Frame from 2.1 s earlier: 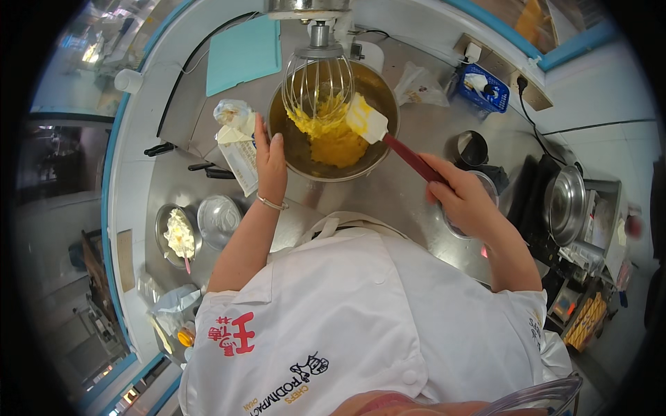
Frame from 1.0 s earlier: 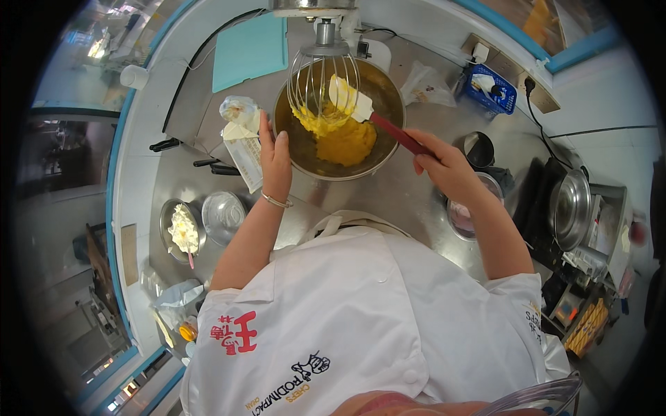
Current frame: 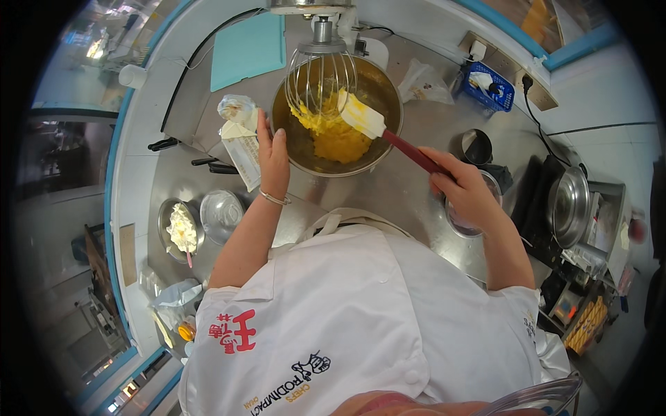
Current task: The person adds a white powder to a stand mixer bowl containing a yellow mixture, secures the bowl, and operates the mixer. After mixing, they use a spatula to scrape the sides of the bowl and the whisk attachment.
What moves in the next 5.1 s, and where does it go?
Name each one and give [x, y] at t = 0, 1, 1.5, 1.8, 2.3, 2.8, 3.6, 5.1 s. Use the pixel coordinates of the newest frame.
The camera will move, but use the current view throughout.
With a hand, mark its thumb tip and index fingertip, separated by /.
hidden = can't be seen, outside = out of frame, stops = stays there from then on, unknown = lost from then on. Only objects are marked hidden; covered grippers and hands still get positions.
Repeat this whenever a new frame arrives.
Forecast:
white spatula with red handle: [388, 135] [404, 157] [389, 137] [397, 147] [352, 134] [376, 138] [383, 152] [387, 146]
right hand: [437, 178]/[422, 152] [456, 203]/[439, 175] [441, 185]/[425, 155] [447, 194]/[432, 163] [408, 174]/[388, 144] [429, 183]/[414, 152] [434, 199]/[417, 165] [436, 188]/[421, 166]

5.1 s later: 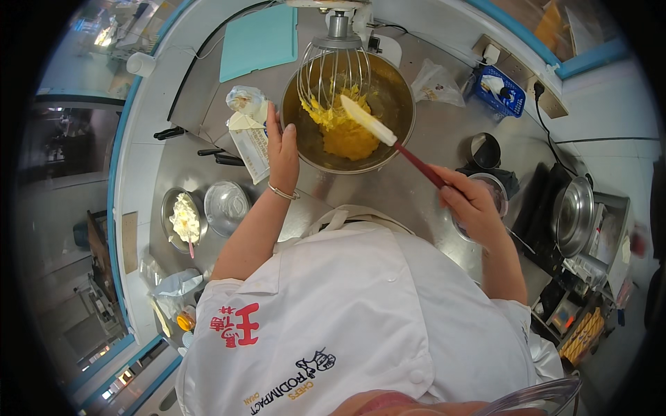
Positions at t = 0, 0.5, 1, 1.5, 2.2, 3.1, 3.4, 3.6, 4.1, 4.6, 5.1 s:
white spatula with red handle: [399, 146] [397, 158] [401, 149] [381, 147] [426, 134] [414, 137] [415, 136] [416, 134] [378, 122] [390, 133] [413, 136]
right hand: [445, 190]/[432, 168] [446, 196]/[429, 176] [455, 195]/[444, 166] [444, 189]/[430, 167] [471, 190]/[469, 161] [457, 186]/[450, 162] [456, 185]/[450, 163] [455, 183]/[450, 159] [429, 166]/[421, 142] [441, 175]/[429, 152] [456, 181]/[449, 160]

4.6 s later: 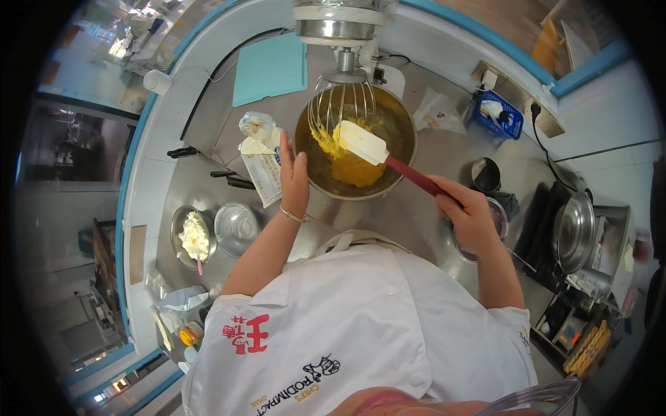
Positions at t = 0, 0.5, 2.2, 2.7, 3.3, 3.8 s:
white spatula with red handle: [392, 161] [414, 163] [387, 185] [375, 160] [382, 179] [351, 154]
right hand: [440, 199]/[429, 178] [454, 205]/[447, 185] [438, 215]/[430, 194] [420, 188]/[411, 181] [434, 213]/[431, 191] [402, 179]/[395, 177]

